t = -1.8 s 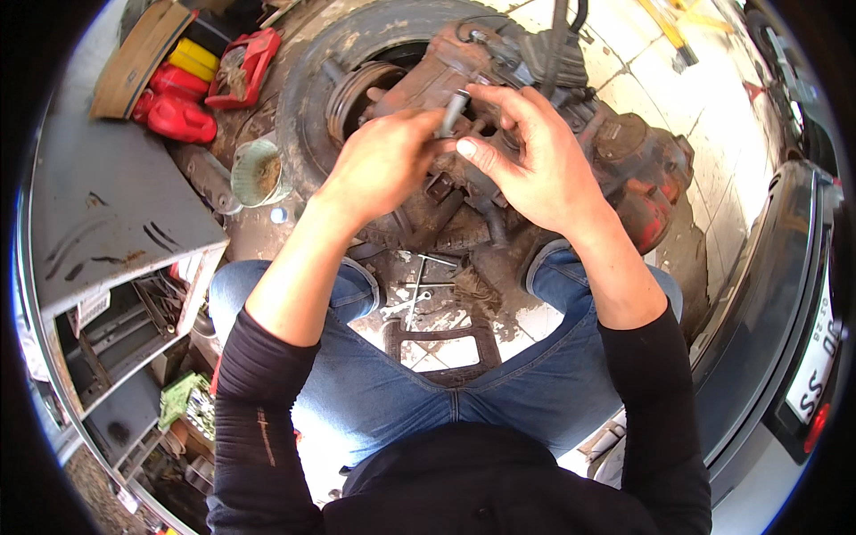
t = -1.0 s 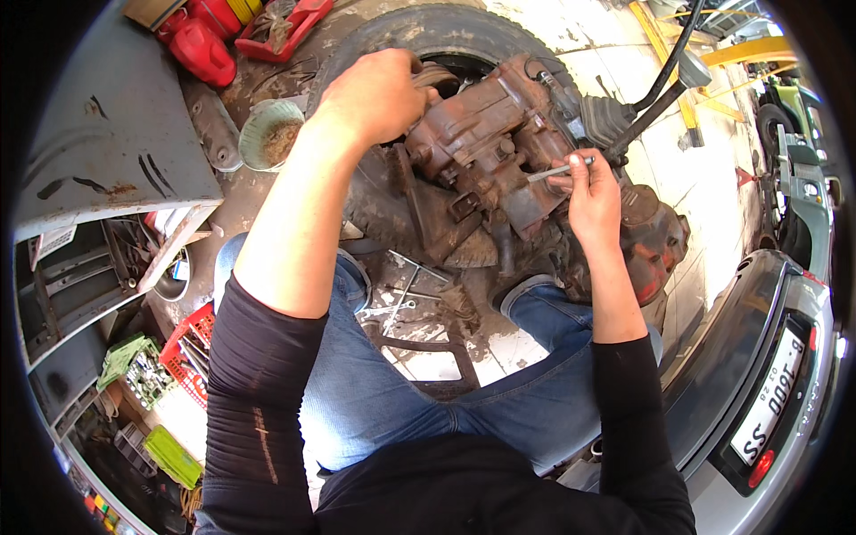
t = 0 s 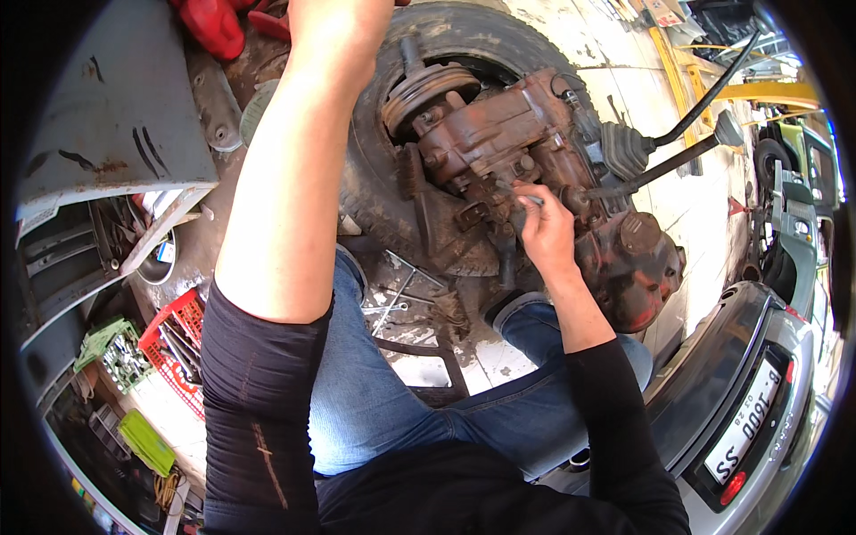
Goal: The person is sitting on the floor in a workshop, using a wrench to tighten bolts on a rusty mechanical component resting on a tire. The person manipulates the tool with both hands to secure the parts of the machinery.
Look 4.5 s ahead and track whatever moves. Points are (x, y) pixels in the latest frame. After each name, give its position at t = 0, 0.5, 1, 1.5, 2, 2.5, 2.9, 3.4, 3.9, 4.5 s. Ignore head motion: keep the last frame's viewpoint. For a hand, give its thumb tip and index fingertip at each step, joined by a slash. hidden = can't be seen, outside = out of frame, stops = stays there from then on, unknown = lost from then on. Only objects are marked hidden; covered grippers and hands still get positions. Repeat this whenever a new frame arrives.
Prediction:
slim silver metal tool: (526, 199) (548, 184) (550, 185) (554, 181) (542, 184) (544, 185) (550, 183) stops
right hand: (529, 200)/(522, 189) (552, 189)/(549, 182) (558, 185)/(555, 179) (560, 180)/(557, 175) (552, 181)/(551, 177) (550, 182)/(549, 177) (551, 182)/(551, 176) (561, 178)/(558, 175) stops

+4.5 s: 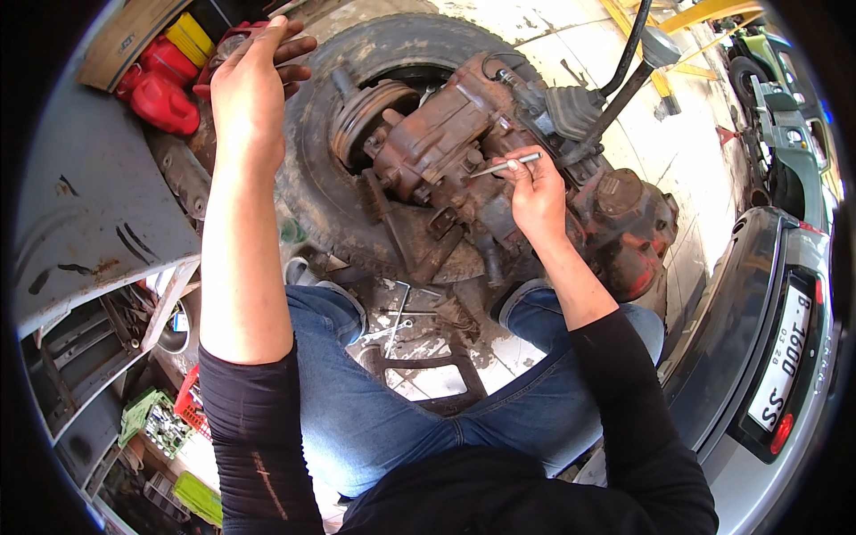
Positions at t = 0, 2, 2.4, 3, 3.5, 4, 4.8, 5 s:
slim silver metal tool: (507, 166) (470, 173) (499, 146) (482, 128) (483, 131) (486, 132) stops
left hand: (276, 24)/(298, 25) (292, 14)/(314, 25) (296, 16)/(317, 23) (300, 7)/(327, 14) stops
right hand: (513, 160)/(509, 157) (477, 171)/(471, 166) (505, 148)/(498, 143) (487, 120)/(485, 118) (490, 117)/(490, 115) (493, 122)/(491, 121) (492, 127)/(490, 126) (493, 131)/(492, 129)

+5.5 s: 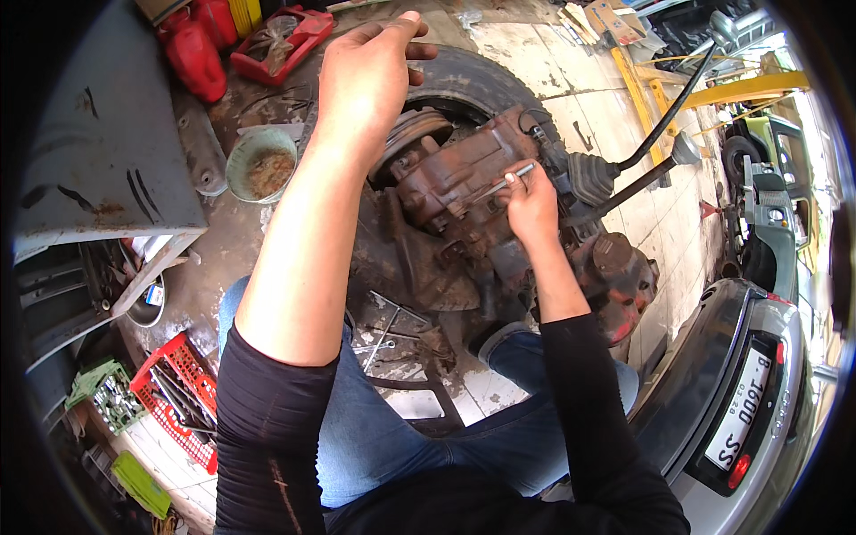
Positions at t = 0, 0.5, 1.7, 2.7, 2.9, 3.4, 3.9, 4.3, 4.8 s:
slim silver metal tool: (508, 181) (508, 183) (523, 182) (523, 182) (521, 185) (527, 188) (527, 188) (520, 192) (519, 204)
right hand: (510, 175)/(510, 174) (515, 177)/(513, 175) (534, 177)/(532, 175) (530, 179)/(527, 177) (530, 181)/(528, 179) (535, 184)/(531, 181) (523, 183)/(528, 186) (525, 193)/(529, 188) (524, 206)/(527, 204)

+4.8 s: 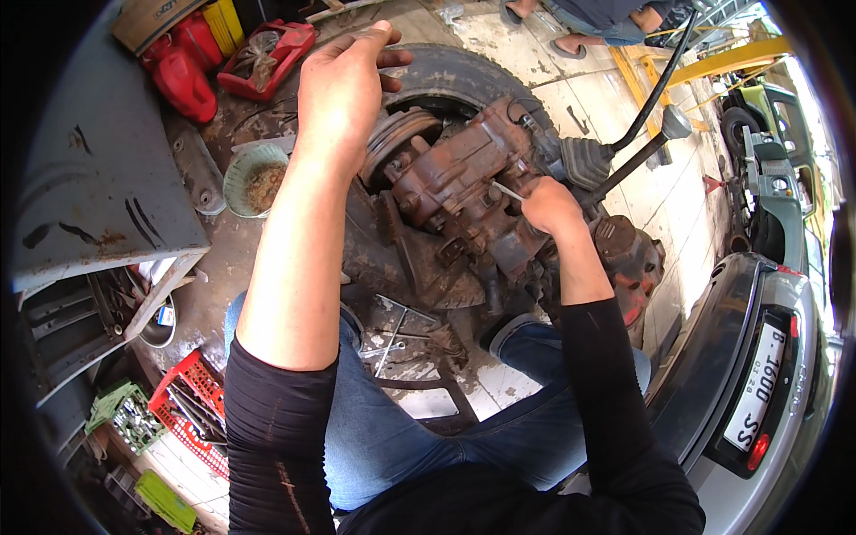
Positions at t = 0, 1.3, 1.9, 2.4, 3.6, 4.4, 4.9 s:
slim silver metal tool: (514, 195) (510, 187) (506, 188) (507, 190) (486, 186) (485, 198) (483, 200)
right hand: (518, 197)/(522, 194) (518, 194)/(522, 191) (517, 198)/(516, 193) (517, 199)/(512, 192) (507, 175)/(505, 171) (501, 204)/(505, 200) (496, 211)/(499, 207)

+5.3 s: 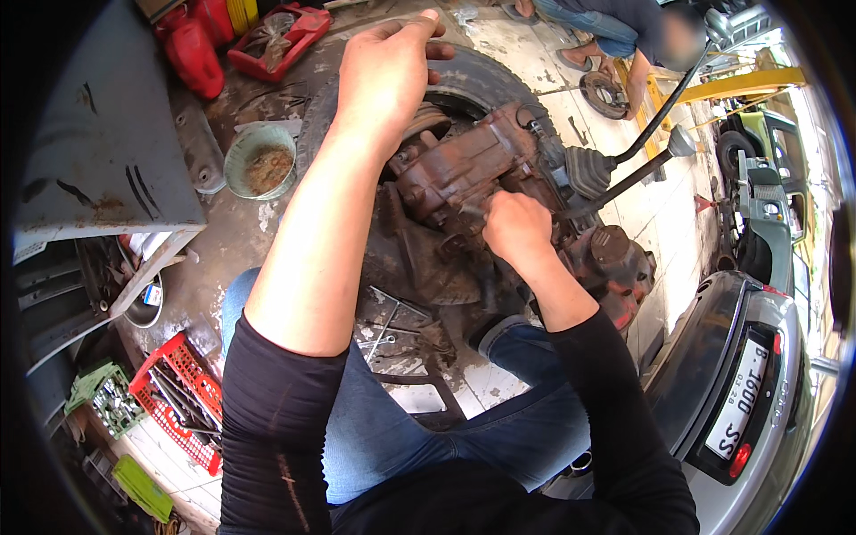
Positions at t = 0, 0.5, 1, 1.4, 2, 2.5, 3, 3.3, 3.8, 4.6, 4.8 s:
slim silver metal tool: (479, 211) (490, 204) (500, 187) (509, 173) (522, 150) (530, 137) (511, 143) (514, 152) (511, 157) (498, 170) (505, 172)
left hand: (432, 11)/(444, 30) (436, 15)/(447, 32) (436, 15)/(445, 30) (435, 18)/(443, 31) (430, 14)/(440, 29) (429, 15)/(438, 31) (435, 19)/(441, 33) (426, 23)/(434, 38) (424, 20)/(430, 35) (443, 29)/(445, 42) (440, 30)/(441, 44)
right hand: (497, 216)/(498, 213) (503, 216)/(503, 213) (500, 207)/(499, 212) (495, 216)/(498, 215) (532, 143)/(528, 143) (530, 135)/(531, 134) (516, 140)/(518, 139) (509, 149)/(511, 147) (503, 158)/(505, 158) (499, 169)/(501, 166) (501, 172)/(503, 171)

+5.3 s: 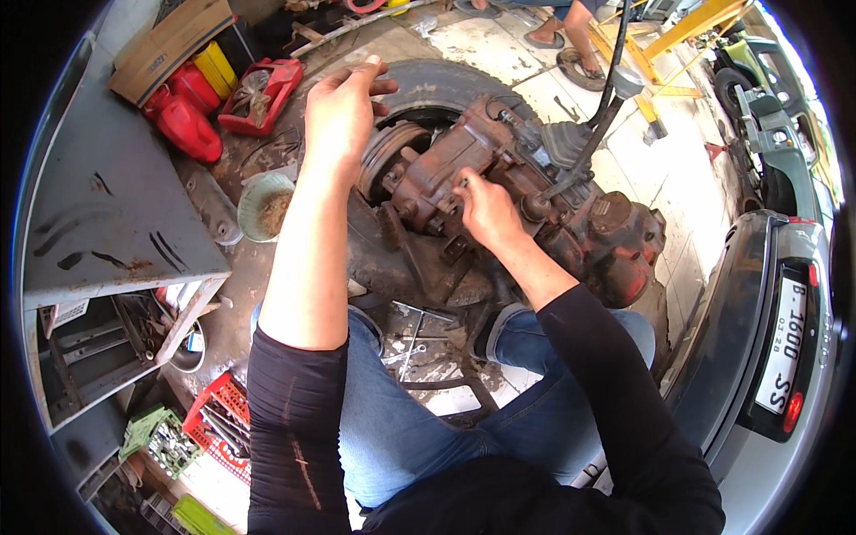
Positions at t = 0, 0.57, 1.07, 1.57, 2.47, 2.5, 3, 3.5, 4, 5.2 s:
slim silver metal tool: (460, 189) (466, 180) (466, 183) (472, 159) (412, 176) (416, 180) (411, 174) (411, 175) (415, 172) (430, 174)
left hand: (372, 58)/(383, 66) (376, 64)/(382, 74) (409, 102)/(402, 103) (459, 181)/(456, 165) (429, 189)/(428, 183) (428, 190)/(428, 184) (426, 188)/(423, 181) (428, 187)/(425, 182) (428, 183)/(427, 178) (441, 183)/(440, 177)
right hand: (469, 186)/(466, 176) (471, 176)/(471, 171) (464, 184)/(465, 182) (480, 159)/(483, 145) (557, 110)/(558, 121) (557, 111)/(558, 121) (557, 110)/(558, 123) (559, 110)/(558, 119) (560, 108)/(559, 114) (561, 107)/(554, 112)

